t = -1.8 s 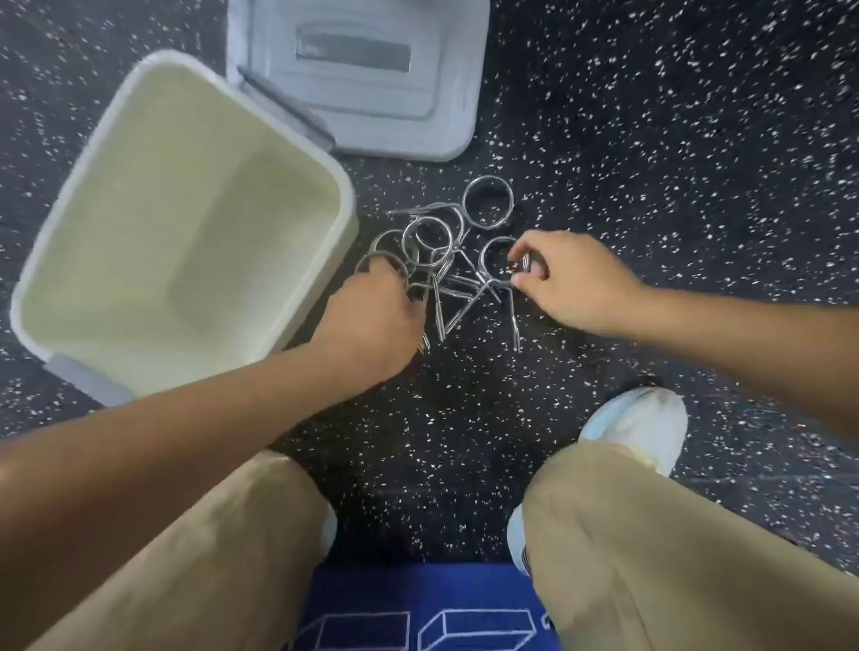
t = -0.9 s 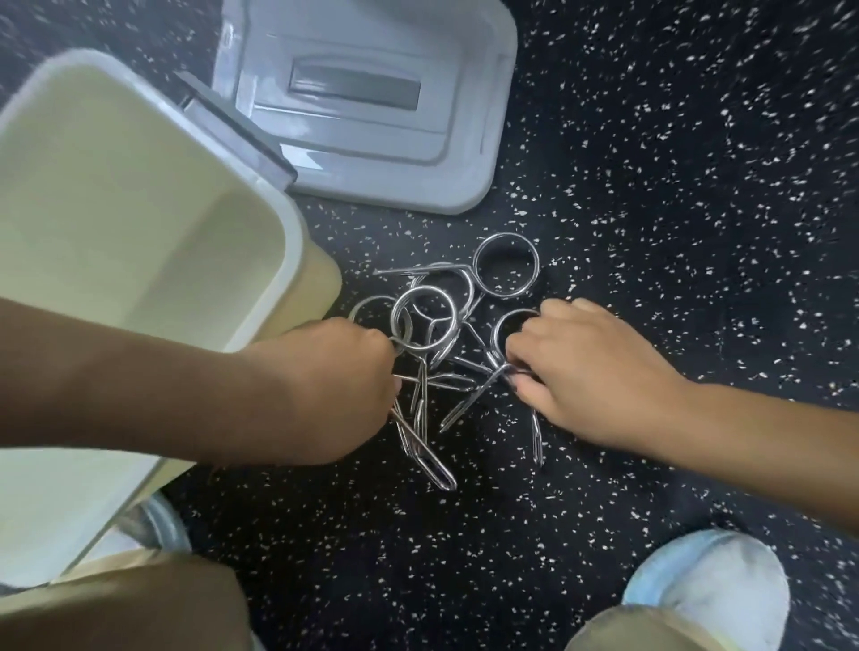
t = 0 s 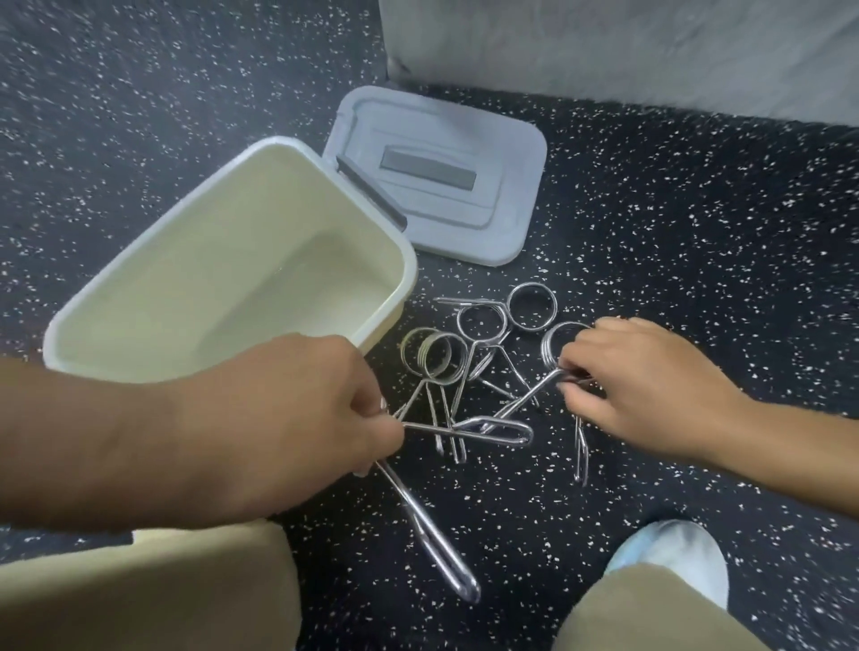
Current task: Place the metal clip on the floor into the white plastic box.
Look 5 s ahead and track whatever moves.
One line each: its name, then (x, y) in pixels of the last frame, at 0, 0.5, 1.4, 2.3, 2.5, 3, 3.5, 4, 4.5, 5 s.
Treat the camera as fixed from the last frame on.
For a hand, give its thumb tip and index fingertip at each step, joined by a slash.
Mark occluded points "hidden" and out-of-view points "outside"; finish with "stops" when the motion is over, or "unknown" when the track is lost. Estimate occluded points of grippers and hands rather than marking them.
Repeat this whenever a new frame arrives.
metal spring clip: (396, 432) (302, 398) (252, 347) (245, 345) stops
metal spring clip: (564, 372) (500, 327) (293, 226) (310, 279) (304, 289) (310, 300) stops
metal spring clip: (436, 383) (436, 383) (436, 383) (436, 383) (436, 383) (436, 383) (436, 383) (436, 383) (435, 394) (436, 428)
left hand: (393, 428)/(371, 460) (287, 394)/(268, 424) (225, 336)/(199, 347) (186, 336)/(148, 374) (164, 346)/(139, 391) (166, 340)/(159, 383) (268, 331)/(253, 368) (434, 407)/(417, 362) (430, 385)/(414, 364) (441, 384)/(430, 419)
right hand: (562, 388)/(585, 393) (484, 346)/(516, 350) (274, 235)/(286, 224) (322, 259)/(318, 267) (314, 254)/(308, 272) (320, 268)/(308, 282) (301, 248)/(320, 256) (493, 286)/(495, 297) (482, 343)/(483, 341) (496, 346)/(491, 343)

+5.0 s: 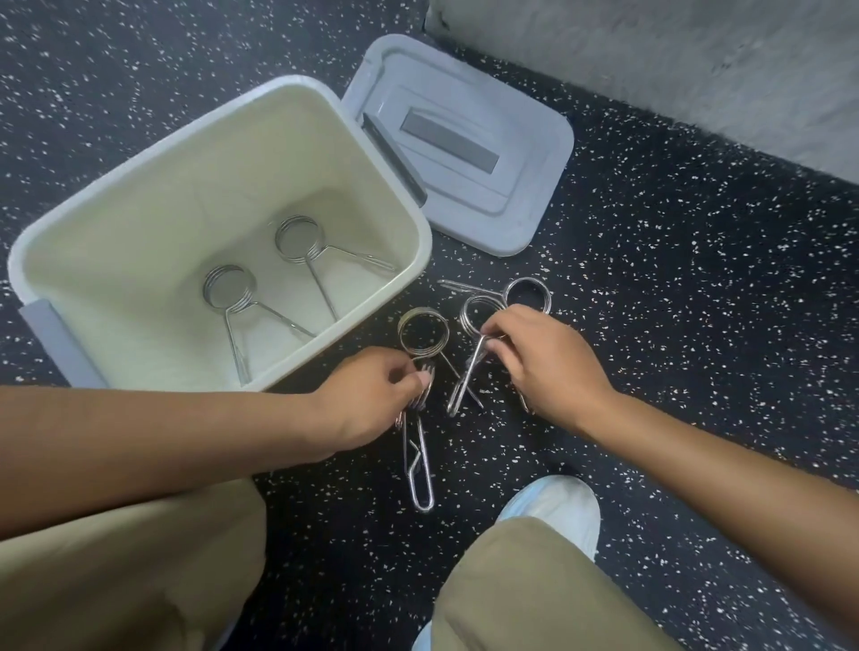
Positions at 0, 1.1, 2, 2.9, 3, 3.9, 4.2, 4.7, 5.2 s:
metal spring clip: (415, 407) (313, 350) (218, 311) (206, 297) (199, 294) (229, 296) (231, 290) (216, 305) (204, 306)
metal spring clip: (485, 338) (484, 304) (400, 285) (298, 223) (287, 210) (300, 240) stops
left hand: (430, 367)/(413, 399) (360, 319)/(352, 334) (236, 278)/(191, 279) (214, 278)/(182, 277) (201, 278)/(171, 278) (208, 262)/(207, 268) (204, 270)/(204, 277) (175, 282)/(189, 287) (185, 281)/(183, 291)
right hand: (489, 338)/(484, 333) (487, 307)/(473, 297) (402, 290)/(388, 281) (294, 219)/(277, 216) (280, 210)/(271, 210) (317, 222)/(293, 223) (304, 217)/(276, 220) (315, 221)/(282, 216) (328, 214)/(319, 213)

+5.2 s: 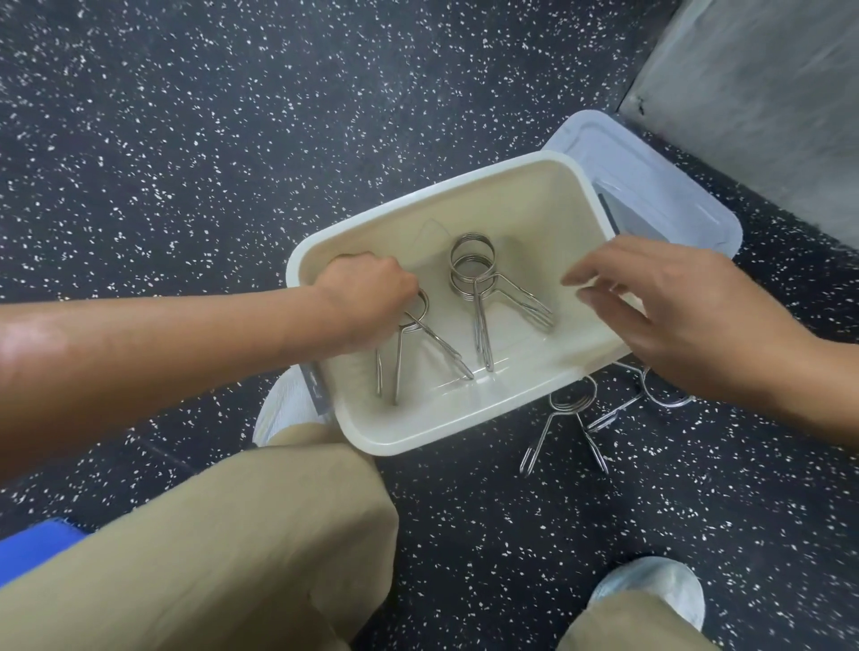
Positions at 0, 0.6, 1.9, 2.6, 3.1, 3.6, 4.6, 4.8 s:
metal spring clip: (392, 323) hidden (402, 339) (402, 339) (402, 339) (402, 339) (402, 339) hidden
metal spring clip: (569, 412) (569, 412) (570, 420) (639, 498) (600, 428) (454, 298) (397, 333) (400, 333)
metal spring clip: (646, 387) (646, 387) (656, 382) (716, 388) (709, 357) (620, 305) (575, 286) (555, 248)
left hand: (382, 298)/(383, 307) (513, 340)/(447, 343) (571, 397)/(555, 403) (677, 472)/(645, 496) (663, 376)/(614, 408) (506, 252)/(461, 288) (418, 307)/(380, 322) (422, 302)/(390, 311)
right hand: (588, 291)/(568, 284) (674, 370)/(654, 358) (659, 387)/(666, 403) (700, 393)/(686, 406) (687, 374)/(678, 361) (701, 273)/(607, 299) (544, 264)/(549, 280) (541, 216)/(544, 229)

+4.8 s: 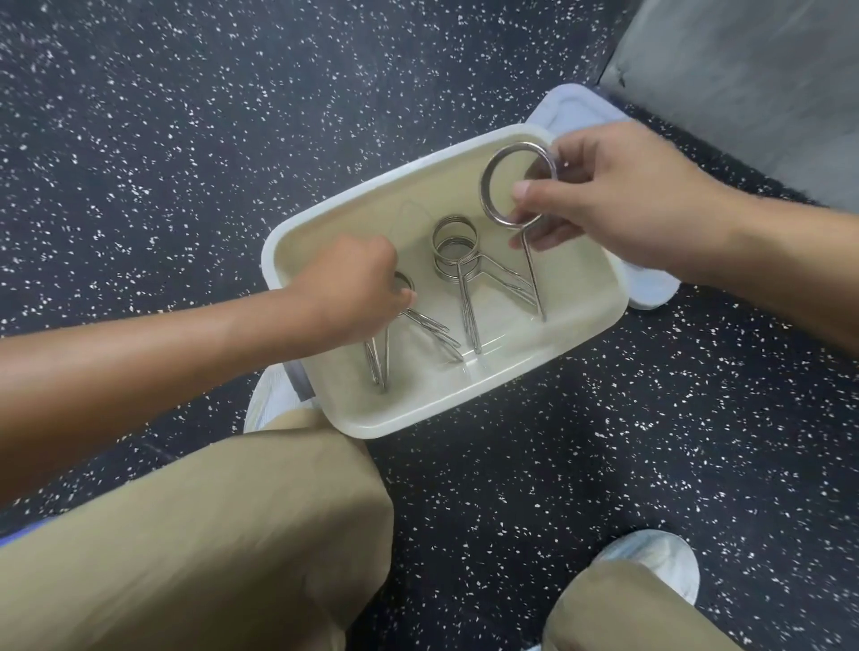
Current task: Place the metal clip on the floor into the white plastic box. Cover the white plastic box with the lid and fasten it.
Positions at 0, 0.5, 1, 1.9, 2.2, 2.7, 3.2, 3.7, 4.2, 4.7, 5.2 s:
metal spring clip: (385, 318) (407, 320) (407, 320) (407, 320) (407, 320) (407, 320) (407, 320) (407, 320) hidden hidden hidden
metal spring clip: (530, 221) (475, 272) (473, 274) (479, 271) (479, 271) (479, 271) (479, 271) (479, 271) hidden hidden hidden
grey plastic lid with handle: (591, 141) (591, 141) (591, 141) (591, 141) (591, 141) (625, 184) (691, 203) (782, 179) (586, 224) (409, 260) (392, 257)
left hand: (404, 285)/(373, 296) (417, 264)/(368, 285) (420, 256)/(375, 285) (461, 235)/(407, 270) (491, 227)/(443, 259) (507, 243)/(470, 251) (512, 248)/(475, 260) (527, 244)/(488, 255) (420, 249)/(375, 279) (293, 225)/(261, 247) (316, 303)/(278, 297)
right hand: (515, 189)/(519, 202) (471, 229)/(474, 258) (479, 234)/(482, 257) (544, 170)/(533, 167) (628, 159)/(623, 161) (623, 199)/(639, 178) (676, 215)/(704, 199) (730, 208)/(763, 199) (570, 217)/(595, 218) (477, 243)/(488, 241) (534, 204)/(579, 137)

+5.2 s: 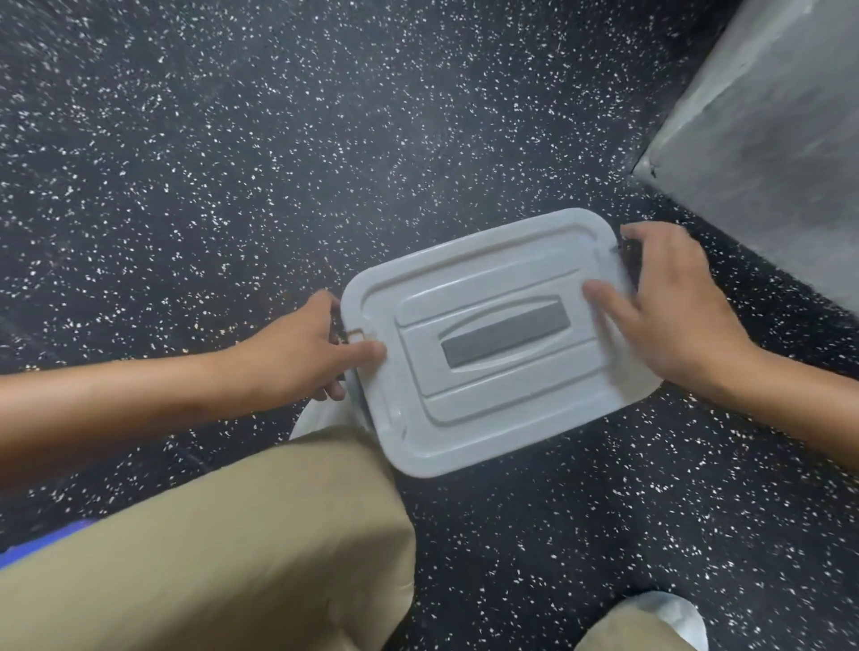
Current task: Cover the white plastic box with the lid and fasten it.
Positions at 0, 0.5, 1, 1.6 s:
grey plastic lid with handle: (505, 334) (507, 334) (517, 332) (544, 334)
left hand: (390, 347)/(353, 337) (386, 349)/(347, 259) (454, 326)/(437, 271) (567, 425)/(604, 358)
right hand: (586, 282)/(627, 230) (601, 297)/(611, 290) (596, 300)/(631, 278) (611, 304)/(631, 285)

